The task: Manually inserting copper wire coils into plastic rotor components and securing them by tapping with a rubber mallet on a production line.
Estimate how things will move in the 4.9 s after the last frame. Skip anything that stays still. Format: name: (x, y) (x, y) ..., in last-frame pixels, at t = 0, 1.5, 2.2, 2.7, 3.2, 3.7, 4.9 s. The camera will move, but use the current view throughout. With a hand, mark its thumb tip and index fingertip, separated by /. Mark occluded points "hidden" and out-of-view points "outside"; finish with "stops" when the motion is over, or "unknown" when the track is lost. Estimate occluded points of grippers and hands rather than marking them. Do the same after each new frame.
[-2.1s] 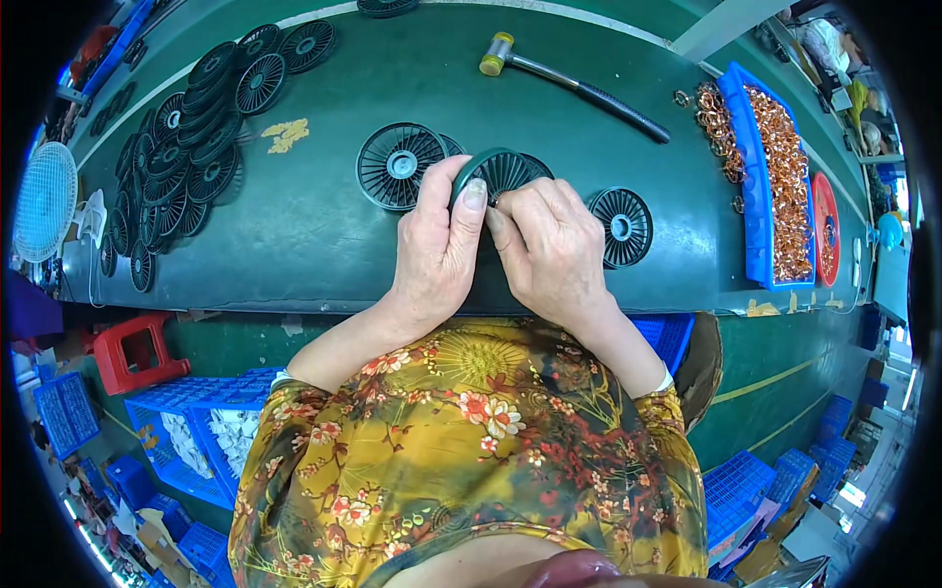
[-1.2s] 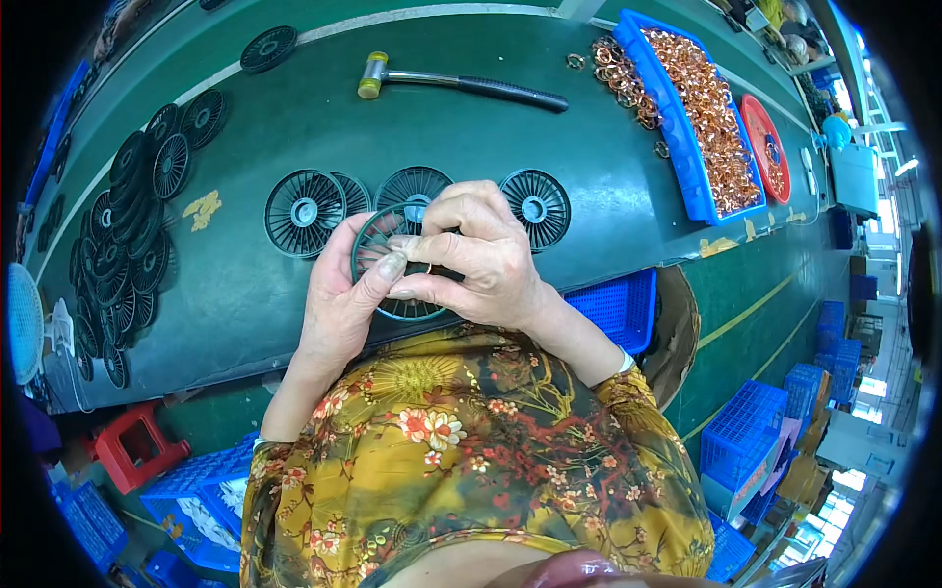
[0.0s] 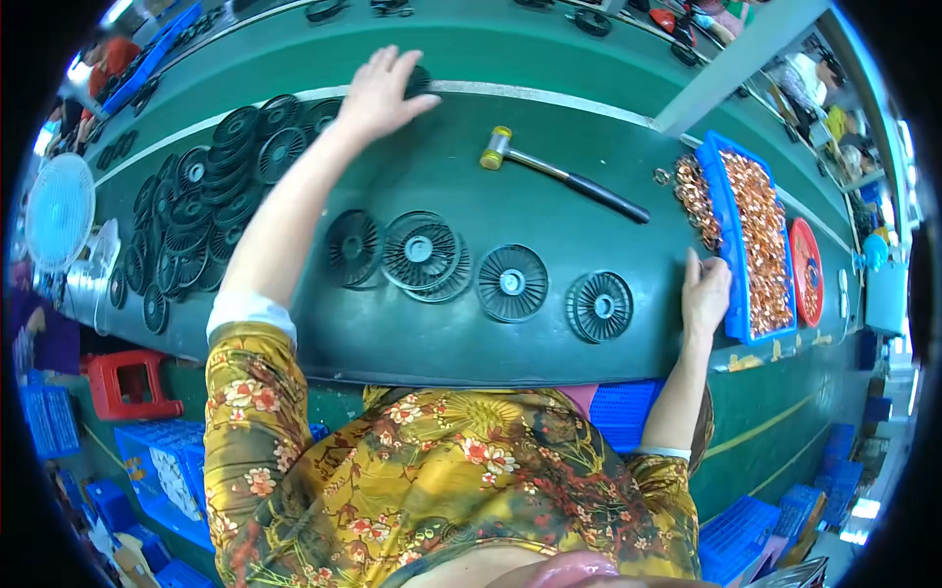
dark green spoked disc: (409, 81) (500, 284) (526, 291) (541, 301) (549, 304) (505, 254) (404, 146)
left hand: (427, 99)/(415, 54) (488, 285)/(484, 247) (514, 306)/(514, 258) (527, 309)/(529, 266) (537, 306)/(541, 269) (496, 255)/(486, 218) (404, 275)/(404, 245)
right hand: (691, 256)/(700, 267) (645, 267)/(649, 269) (647, 271)/(651, 270) (639, 286)/(643, 283) (591, 322)/(592, 297) (625, 288)/(629, 271) (643, 271)/(648, 271)

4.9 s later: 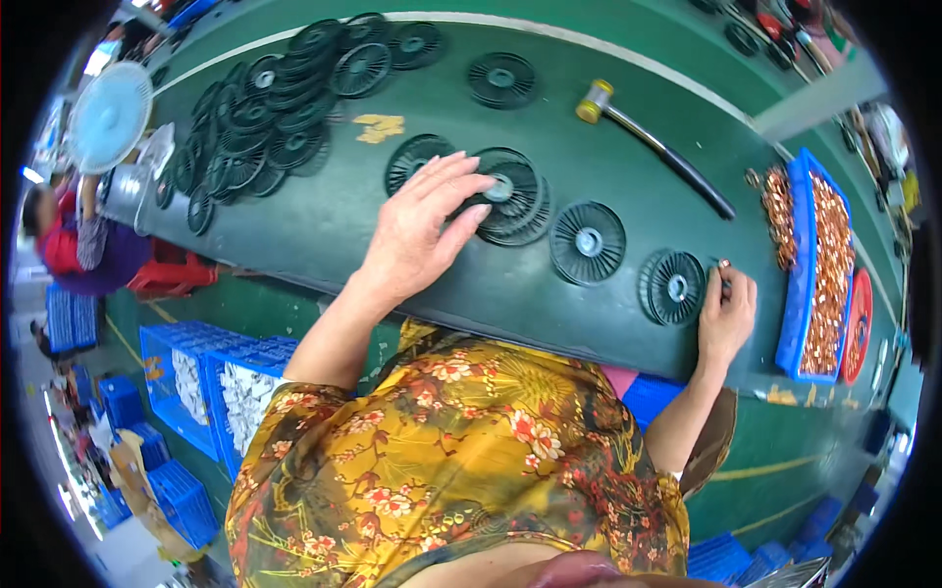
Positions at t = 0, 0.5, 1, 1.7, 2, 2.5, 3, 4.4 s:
yellow-headed mallet: (662, 148) (662, 148) (662, 148) (662, 148) (662, 148) (662, 148) (662, 148) (754, 321)
dark green spoked disc: (361, 69) (367, 62) (337, 51) (614, 237) (608, 240) (609, 235) (562, 235) (353, 174)
copper ring: (724, 266) (724, 266) (730, 266) (635, 259) (623, 251) (621, 244) (569, 238) hidden
left hand: (480, 210)/(485, 179) (392, 70)/(364, 36) (331, 49)/(330, 28) (581, 220)/(604, 230) (591, 237)/(598, 214) (600, 257)/(586, 220) (553, 220)/(544, 175) (649, 328)/(698, 263)
right hand: (717, 273)/(721, 275) (717, 272)/(722, 275) (720, 275)/(725, 274) (614, 269)/(633, 269) (610, 264)/(624, 265) (604, 246)/(633, 234) (643, 256)/(657, 223) (747, 370)/(730, 369)

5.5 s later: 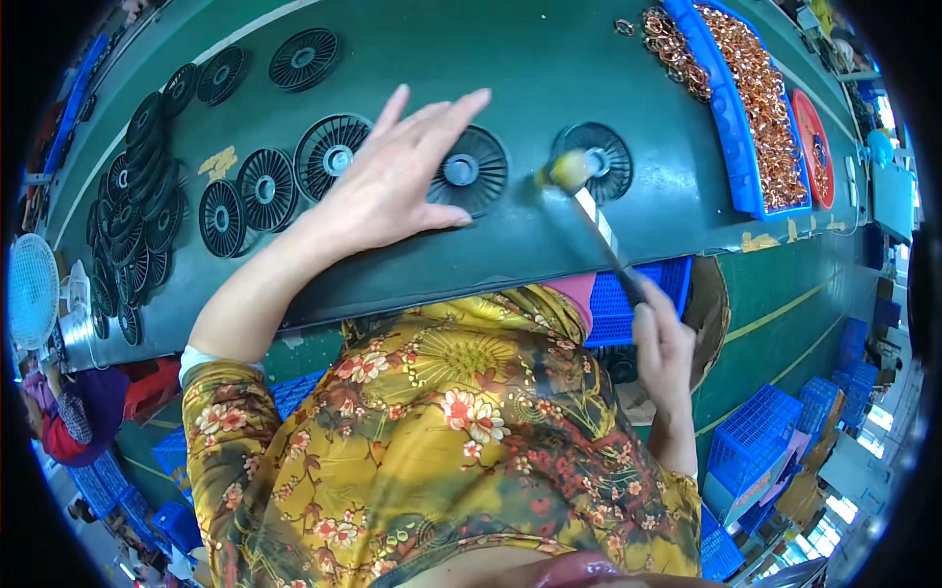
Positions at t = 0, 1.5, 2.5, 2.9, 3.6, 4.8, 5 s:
yellow-headed mallet: (608, 243) (587, 220) (418, 206) (414, 168) (328, 260) (523, 192) (469, 190)
dark green spoked disc: (266, 190) (266, 190) (266, 190) (299, 206) (315, 200) (315, 200) (331, 127)
dark green spoked disc: (337, 159) (471, 167) (494, 151) stops
dark green spoked disc: (593, 162) (593, 162) (593, 162) (593, 162) (593, 162) (579, 139) (539, 112)
dark green spoked disc: (221, 218) (221, 218) (221, 218) (221, 218) (224, 217) (296, 199) (326, 165)
left hand: (455, 213)/(483, 93) (479, 213)/(473, 82) (366, 220)/(292, 102) (327, 237)/(256, 140) (260, 226)/(183, 191) (339, 244)/(269, 157) (380, 220)/(330, 113)
right hand: (642, 311)/(639, 281) (631, 288)/(626, 259) (513, 245)/(506, 211) (526, 223)/(518, 189) (442, 263)/(428, 230) (579, 209)/(608, 202) (532, 207)/(566, 196)

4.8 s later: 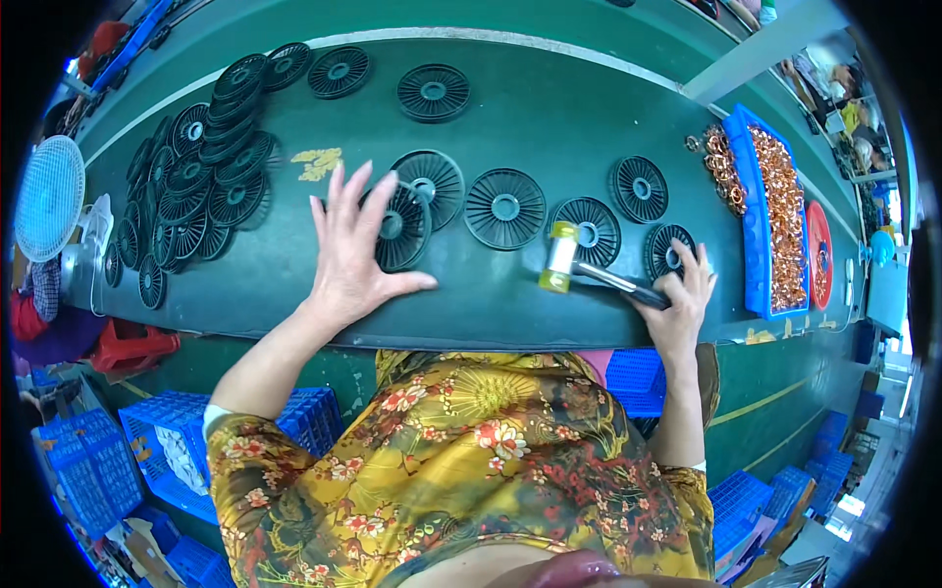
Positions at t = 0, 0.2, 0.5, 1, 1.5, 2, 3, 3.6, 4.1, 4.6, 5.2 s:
yellow-headed mallet: (603, 278) (561, 270) (534, 74) (545, 35) (540, 69) (639, 212) (650, 215) stops
dark green spoked disc: (424, 190) (456, 171) (498, 30) outside outside outside outside hidden hidden hidden hidden
dark green spoked disc: (586, 235) (586, 235) (559, 58) (525, 2) stops
dark green spoked disc: (505, 207) (505, 207) (514, 29) outside outside outside outside hidden hidden hidden hidden
dark green spoked disc: (640, 188) (640, 188) (556, 23) outside outside outside outside hidden hidden hidden hidden
dark green spoked disc: (671, 254) (657, 233) (598, 51) (580, 2) stops
dark green spoked disc: (434, 93) (434, 93) (441, 13) outside stops
dark green spoked disc: (391, 225) (427, 200) hidden hidden hidden hidden hidden hidden hidden hidden hidden
dark green spoked disc: (339, 72) (339, 72) (339, 72) (339, 72) (339, 72) (339, 72) (458, 117) (555, 242) (573, 325) (569, 329) (578, 319)
stack of dark green spoked discs: (234, 107) (234, 107) (234, 107) (234, 107) (267, 139) (289, 154) (299, 158) stops
copper ring: (693, 143) (693, 143) (693, 143) (693, 143) (693, 143) (693, 143) (662, 176) (583, 258) (609, 339) hidden hidden
left hand: (424, 281)/(389, 178) (465, 268)/(453, 157) (510, 73)/(480, 10) (347, 6)/(306, 1) (408, 104)/(373, 72) (417, 151)/(409, 108) (471, 110)/(458, 97) (544, 227)/(548, 209) (577, 325)/(580, 265) (581, 332)/(582, 280) (563, 340)/(569, 279)
right hand: (629, 296)/(654, 294) (592, 287)/(622, 284) (576, 105)/(593, 98) (583, 59)/(595, 60) (584, 89)/(598, 88) (669, 232)/(684, 218) (653, 189)/(659, 188) (558, 266)/(576, 265) (565, 349)/(581, 313) (555, 364)/(565, 328) (582, 326)/(591, 269)

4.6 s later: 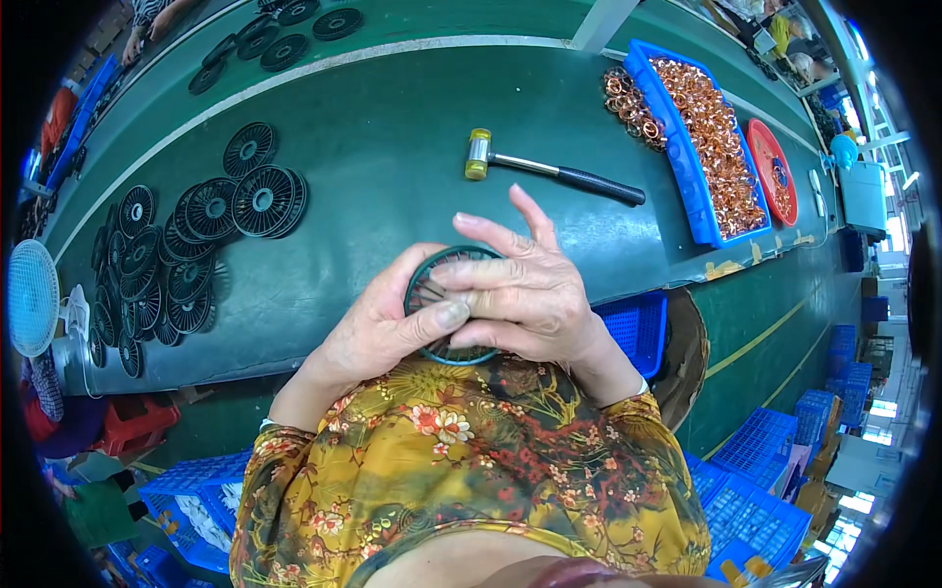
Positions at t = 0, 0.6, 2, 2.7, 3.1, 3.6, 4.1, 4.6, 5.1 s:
dark green spoked disc: (458, 304) (470, 293) (408, 225) (433, 239) (452, 275) (450, 258) (443, 263) (369, 218) (387, 220)
left hand: (463, 304)/(467, 254) (467, 318)/(455, 256) (402, 241)/(399, 211) (422, 250)/(425, 209) (458, 272)/(458, 237) (439, 268)/(427, 221) (428, 274)/(419, 227) (373, 256)/(374, 215) (348, 204)/(306, 157)
right hand: (460, 343)/(452, 304) (479, 299)/(470, 240) (452, 259)/(469, 249) (453, 262)/(469, 234) (467, 315)/(472, 285) (473, 270)/(483, 219) (458, 270)/(469, 232) (593, 193)/(595, 185) (637, 124)/(646, 125)

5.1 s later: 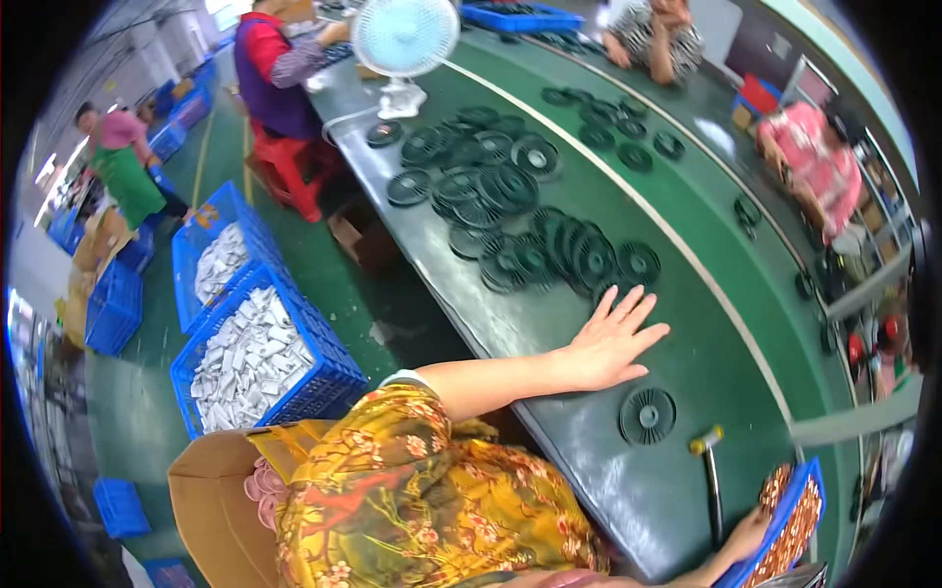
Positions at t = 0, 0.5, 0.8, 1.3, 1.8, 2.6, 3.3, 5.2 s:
dark green spoked disc: (623, 317) (623, 323) (661, 349) (687, 468) (683, 444) (664, 470) (680, 512) (679, 445)
copper ring: hidden hidden (717, 490) (678, 475) (680, 456) hidden hidden hidden
left hand: (635, 373)/(658, 324) (615, 351)/(624, 318) (654, 356)/(649, 344) (679, 446)/(682, 436) (644, 430)/(661, 409) (643, 457)/(661, 431) (642, 512)/(677, 506) (665, 460)/(665, 439)
right hand: (762, 502)/(764, 507) (748, 514)/(752, 510) (702, 495)/(714, 496) (667, 490)/(678, 485) (668, 459)/(685, 460) (658, 474)/(687, 455) (722, 505)/(733, 499) (678, 457)/(678, 459)

